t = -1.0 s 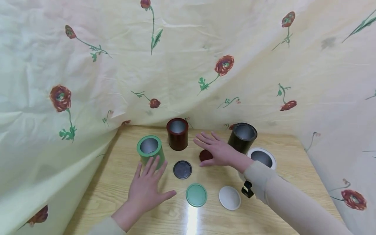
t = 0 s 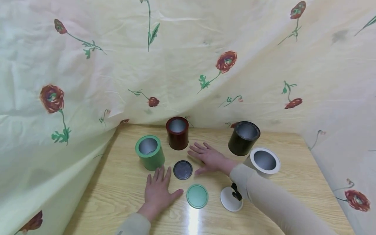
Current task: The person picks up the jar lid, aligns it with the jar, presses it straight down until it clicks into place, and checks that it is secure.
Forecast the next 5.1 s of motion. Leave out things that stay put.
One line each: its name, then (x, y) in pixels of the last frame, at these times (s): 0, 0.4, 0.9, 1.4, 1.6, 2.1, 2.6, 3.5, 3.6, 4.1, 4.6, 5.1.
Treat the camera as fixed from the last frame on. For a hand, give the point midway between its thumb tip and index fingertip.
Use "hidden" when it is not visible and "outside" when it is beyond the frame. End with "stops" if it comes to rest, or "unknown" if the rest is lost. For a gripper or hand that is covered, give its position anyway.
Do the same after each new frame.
black round jar lid: (183, 170) (183, 170) (183, 170) (183, 174) (183, 175) (183, 176) (184, 174) (195, 157) (196, 155) (211, 142) (230, 141) (244, 137)
left hand: (182, 179) (182, 178) (184, 178) (184, 177) (184, 178) (185, 178) (185, 176) (195, 159) (197, 156) (211, 143) (229, 142) (244, 137)
right hand: (198, 163) (196, 165) (195, 168) (194, 171) (194, 173) (194, 175) (194, 173) (206, 156) (209, 154) (224, 142) (243, 142) (257, 139)

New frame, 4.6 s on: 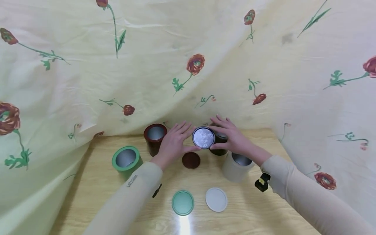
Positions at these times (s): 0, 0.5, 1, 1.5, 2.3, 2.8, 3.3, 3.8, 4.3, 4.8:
black round jar lid: (203, 138) (216, 133) (223, 127) (223, 124) (224, 129) stops
left hand: (203, 139) (217, 134) (224, 126) (224, 123) (226, 127) (225, 127) (223, 126) (224, 124) (226, 125) (226, 127)
right hand: (216, 138) (228, 134) (236, 128) (234, 123) (236, 129) (235, 129) (234, 128) (233, 126) stops

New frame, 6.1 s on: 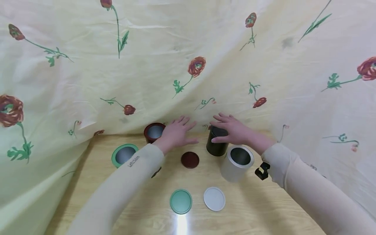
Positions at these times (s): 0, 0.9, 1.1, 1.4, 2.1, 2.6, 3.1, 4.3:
dark red round jar lid: (190, 160) (190, 160) (190, 160) (190, 160) (190, 160) (186, 161) (184, 164) (183, 166)
left hand: (204, 131) (190, 152) (190, 155) (188, 159) (189, 162) (187, 164) stops
right hand: (218, 132) (203, 150) (201, 154) (200, 158) (203, 163) (200, 163) (197, 164) (195, 166)

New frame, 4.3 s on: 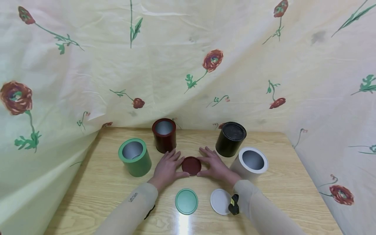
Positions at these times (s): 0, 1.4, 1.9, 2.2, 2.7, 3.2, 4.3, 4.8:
dark red round jar lid: (191, 166) (191, 153) (183, 144) (177, 139) (168, 131) (163, 126) stops
left hand: (193, 166) (191, 154) (183, 144) (178, 139) (169, 130) (164, 126) stops
right hand: (203, 166) (204, 154) (196, 145) (191, 140) (182, 131) (177, 126) stops

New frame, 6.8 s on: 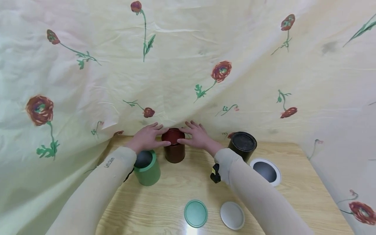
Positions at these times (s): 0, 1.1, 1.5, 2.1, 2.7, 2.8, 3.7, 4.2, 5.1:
left hand: (175, 136) (175, 137) (175, 137) (176, 137) (175, 137) (176, 138) (187, 168) (192, 187) (191, 206)
right hand: (185, 135) (182, 136) (182, 136) (183, 136) (188, 138) (190, 140) (206, 173) (210, 188) (212, 210)

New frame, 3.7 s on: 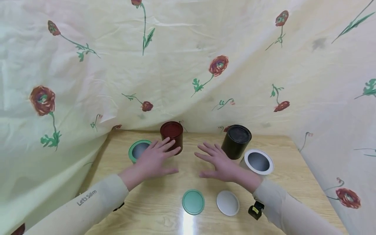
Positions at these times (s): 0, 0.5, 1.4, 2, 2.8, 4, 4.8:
green round jar lid: (193, 202) (193, 202) (193, 202) (193, 202) (194, 200) (191, 183) (182, 163)
left hand: (185, 159) (190, 178) (189, 196) (191, 199) (194, 200) (190, 183) (180, 164)
right hand: (203, 164) (207, 178) (209, 199) (207, 200) (205, 200) (203, 183) (195, 164)

